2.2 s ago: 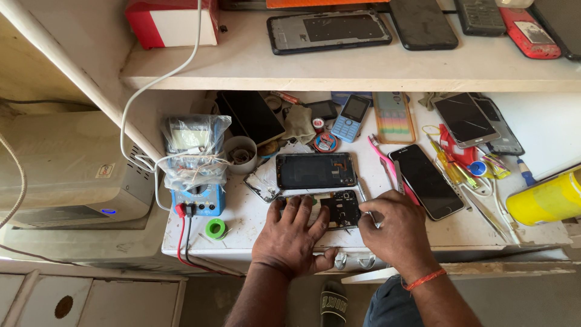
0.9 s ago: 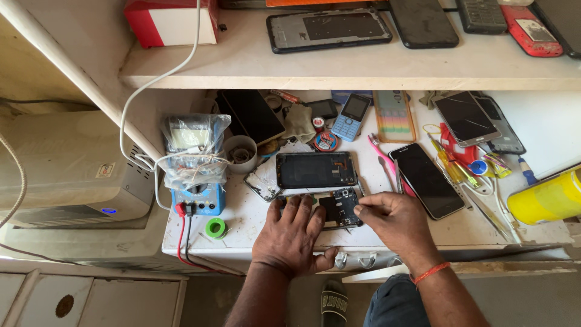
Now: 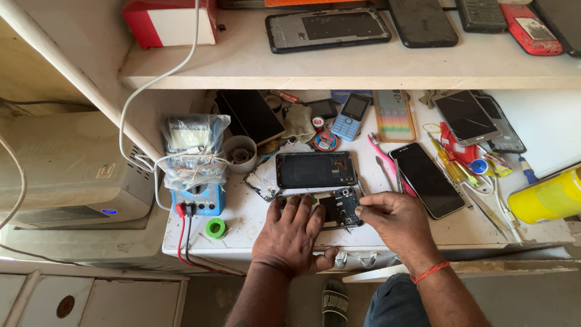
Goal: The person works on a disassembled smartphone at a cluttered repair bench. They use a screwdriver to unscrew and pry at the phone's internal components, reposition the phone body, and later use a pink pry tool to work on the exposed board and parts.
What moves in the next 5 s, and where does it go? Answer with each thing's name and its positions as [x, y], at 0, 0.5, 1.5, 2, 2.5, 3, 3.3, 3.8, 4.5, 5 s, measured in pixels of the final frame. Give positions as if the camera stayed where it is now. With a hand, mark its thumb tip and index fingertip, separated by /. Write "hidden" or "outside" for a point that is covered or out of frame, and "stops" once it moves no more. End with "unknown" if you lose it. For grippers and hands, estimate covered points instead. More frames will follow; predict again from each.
black phone motherboard cover plate: [341, 208] [350, 198] [379, 186] [374, 190] stops
pink toothbrush: [391, 165] [391, 165] [391, 165] [391, 165] [391, 165] [391, 165] [392, 170] [393, 171] [384, 215] [365, 218]
right hand: [359, 212]/[360, 201] [369, 206]/[370, 196] [398, 193]/[401, 185] [392, 195]/[395, 192] [436, 189]/[436, 179] [409, 198]/[403, 189] [407, 193]/[407, 185] [392, 190]/[402, 191] [403, 241]/[398, 218] [384, 248]/[376, 217]

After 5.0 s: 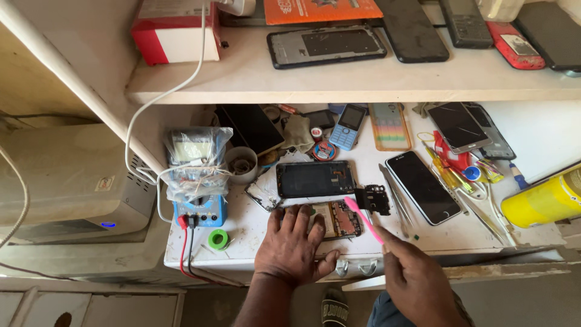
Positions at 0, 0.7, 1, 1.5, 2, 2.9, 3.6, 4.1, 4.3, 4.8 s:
pink toothbrush: [369, 224] [383, 218] [374, 220] [373, 223] [369, 239] [382, 243] [367, 250] [365, 253] [363, 253] [374, 249]
right hand: [387, 254]/[378, 223] [394, 249]/[389, 222] [387, 253]/[381, 224] [386, 254]/[377, 225] [393, 270]/[384, 240] [403, 279]/[393, 249] [393, 286]/[379, 254] [390, 287]/[376, 254] [389, 286]/[378, 255] [396, 281]/[387, 251]

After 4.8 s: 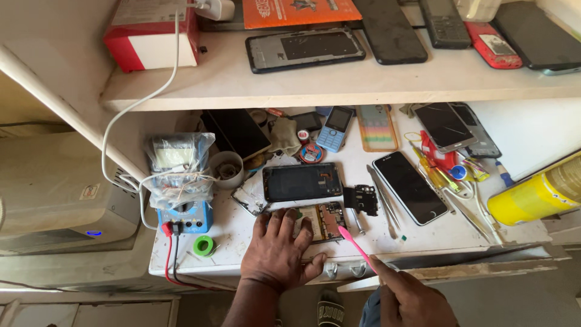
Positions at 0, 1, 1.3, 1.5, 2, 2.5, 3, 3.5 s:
pink toothbrush: [361, 252] [361, 246] [362, 245] [361, 244] [358, 246] [361, 245] [357, 247] [347, 244]
right hand: [385, 283]/[375, 253] [381, 279]/[373, 248] [382, 280]/[372, 248] [382, 281]/[372, 248] [380, 282]/[370, 251] [379, 279]/[371, 248] [383, 280]/[369, 249] [369, 275]/[356, 244]

